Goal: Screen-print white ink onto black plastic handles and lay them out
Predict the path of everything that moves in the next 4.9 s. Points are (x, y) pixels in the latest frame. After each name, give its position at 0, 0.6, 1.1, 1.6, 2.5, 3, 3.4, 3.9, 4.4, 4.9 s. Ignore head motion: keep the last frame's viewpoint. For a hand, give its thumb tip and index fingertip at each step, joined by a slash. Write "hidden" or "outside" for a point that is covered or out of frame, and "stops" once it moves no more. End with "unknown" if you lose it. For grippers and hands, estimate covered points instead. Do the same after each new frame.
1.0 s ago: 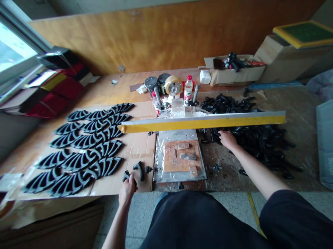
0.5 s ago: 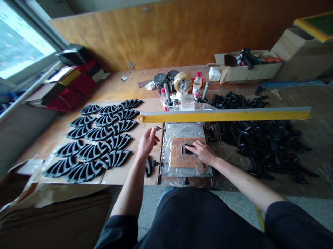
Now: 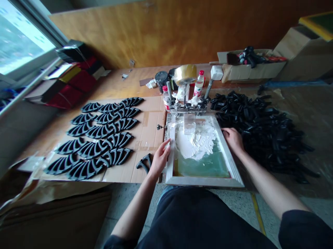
aluminium screen-printing frame: (199, 148) (196, 147) (196, 147) (209, 124) (210, 110) (210, 110) (200, 146) (195, 147) (196, 147) (202, 141)
ink-covered white squeegee: (189, 124) (193, 154) (188, 143) (191, 103) (191, 103) (191, 103) (191, 103) (186, 142) (190, 154) (189, 100)
black plastic handle: hidden hidden hidden (191, 147) (135, 171) (136, 170) (139, 166) stops
black plastic handle: hidden hidden hidden hidden (225, 134) (188, 148) hidden hidden hidden hidden
left hand: (170, 145)/(171, 141) (174, 150)/(171, 145) (174, 150)/(170, 143) (155, 118)/(167, 118) (142, 169)/(145, 178) (152, 122)/(160, 126) (166, 144)/(171, 141) (173, 152)/(171, 146) (173, 152)/(171, 146) (161, 134)/(170, 135)

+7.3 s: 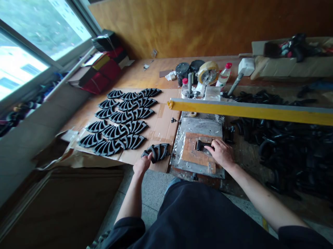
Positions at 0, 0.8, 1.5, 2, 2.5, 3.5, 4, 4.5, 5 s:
aluminium screen-printing frame: (234, 107) (218, 147) (211, 145) (212, 147) (236, 112) (218, 104) (218, 104) (217, 146) (210, 145)
ink-covered white squeegee: (212, 94) (212, 94) (209, 153) (204, 137) (209, 94) (209, 94) (209, 94) (209, 94) (200, 139)
black plastic handle: (203, 146) hidden hidden hidden (207, 146) (143, 159) stops
black plastic handle: hidden hidden hidden hidden hidden (233, 140) (199, 145) hidden hidden
left hand: (152, 153)/(150, 158) (182, 137)/(185, 134) (186, 146)/(183, 141) (186, 146)/(183, 140) (175, 111)/(184, 110) (147, 156)/(150, 164) (173, 110)/(184, 108) (179, 141)/(184, 138) (185, 148)/(184, 141)
right hand: (205, 146)/(211, 148) (244, 126)/(242, 120) (213, 152)/(208, 155) (204, 142)/(200, 137) unknown

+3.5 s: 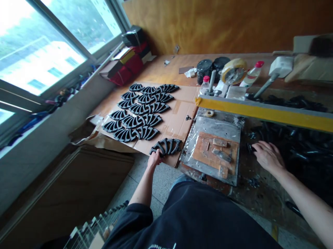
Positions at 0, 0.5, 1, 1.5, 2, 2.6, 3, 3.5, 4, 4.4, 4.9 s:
aluminium screen-printing frame: (255, 109) (255, 109) (233, 151) (224, 149) (225, 150) (255, 143) (261, 106) stops
ink-covered white squeegee: (236, 93) (236, 93) (236, 93) (217, 140) (213, 151) (228, 95) stops
black plastic handle: (177, 145) (177, 145) (177, 145) (177, 145) (177, 145) (177, 145) (177, 145) (176, 144) (171, 139) (172, 128) (181, 95)
black plastic handle: (172, 145) (172, 145) (172, 145) (172, 145) (172, 145) (172, 145) (172, 145) (171, 144) (166, 137) (167, 126) (177, 93)
black plastic handle: (166, 145) (166, 145) (166, 145) (166, 145) (166, 145) (166, 145) (166, 145) (165, 143) (159, 137) (161, 124) (172, 90)
black plastic handle: (161, 147) (161, 147) (161, 147) (161, 147) (161, 147) (161, 147) (161, 147) (160, 146) (153, 139) (154, 125) (167, 91)
black plastic handle: (155, 150) (156, 152) (156, 152) (156, 152) (156, 152) (156, 152) (156, 152) (154, 150) (147, 143) (150, 130) (163, 92)
black plastic handle: (251, 148) (213, 147) hidden hidden hidden hidden (219, 148) (219, 147) (214, 145) stops
left hand: (159, 149)/(161, 157) (194, 107)/(204, 106) (194, 139)/(199, 137) (198, 148)/(197, 140) (198, 148)/(197, 142) (193, 115)/(204, 120) (192, 119)/(195, 115) (175, 153)/(169, 146) (169, 147)/(165, 141) (169, 137)/(166, 130) (180, 103)/(178, 97)
right hand: (255, 152)/(252, 150) (214, 147)/(217, 148) (261, 142)/(259, 141) (219, 144)/(216, 143) (223, 155)/(213, 153) (286, 110)/(285, 105) (233, 149)/(233, 150) (227, 151)/(227, 153) (176, 147)/(176, 149) (171, 139)/(170, 139) (172, 142)/(174, 133)

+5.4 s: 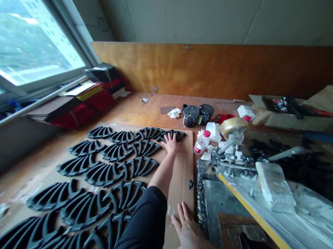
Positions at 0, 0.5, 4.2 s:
aluminium screen-printing frame: (291, 207) (291, 207) outside
left hand: (179, 144)/(176, 136) (180, 180)/(176, 171) outside

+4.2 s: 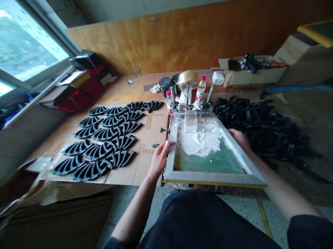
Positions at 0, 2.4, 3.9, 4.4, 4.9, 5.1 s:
aluminium screen-printing frame: (206, 147) (213, 115) (213, 138) (209, 143) (200, 150) (200, 151)
ink-covered white squeegee: (191, 121) (191, 121) (191, 121) (191, 121) (190, 140) (197, 158)
right hand: (228, 129)/(224, 129) (235, 139)/(236, 131) unknown

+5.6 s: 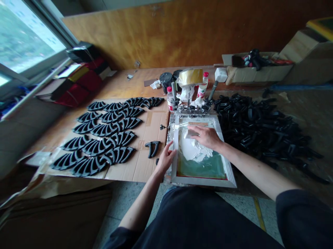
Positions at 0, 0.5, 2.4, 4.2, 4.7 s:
aluminium screen-printing frame: (200, 149) (220, 114) (203, 148) (216, 112) (216, 112)
ink-covered white squeegee: (191, 133) (194, 102) stops
black plastic handle: hidden (196, 148) (146, 150) stops
left hand: (176, 149)/(173, 143) (165, 118)/(174, 117) (172, 145)/(175, 141) (189, 146)/(194, 151) unknown
right hand: (193, 138)/(189, 129) (207, 140)/(211, 141) unknown

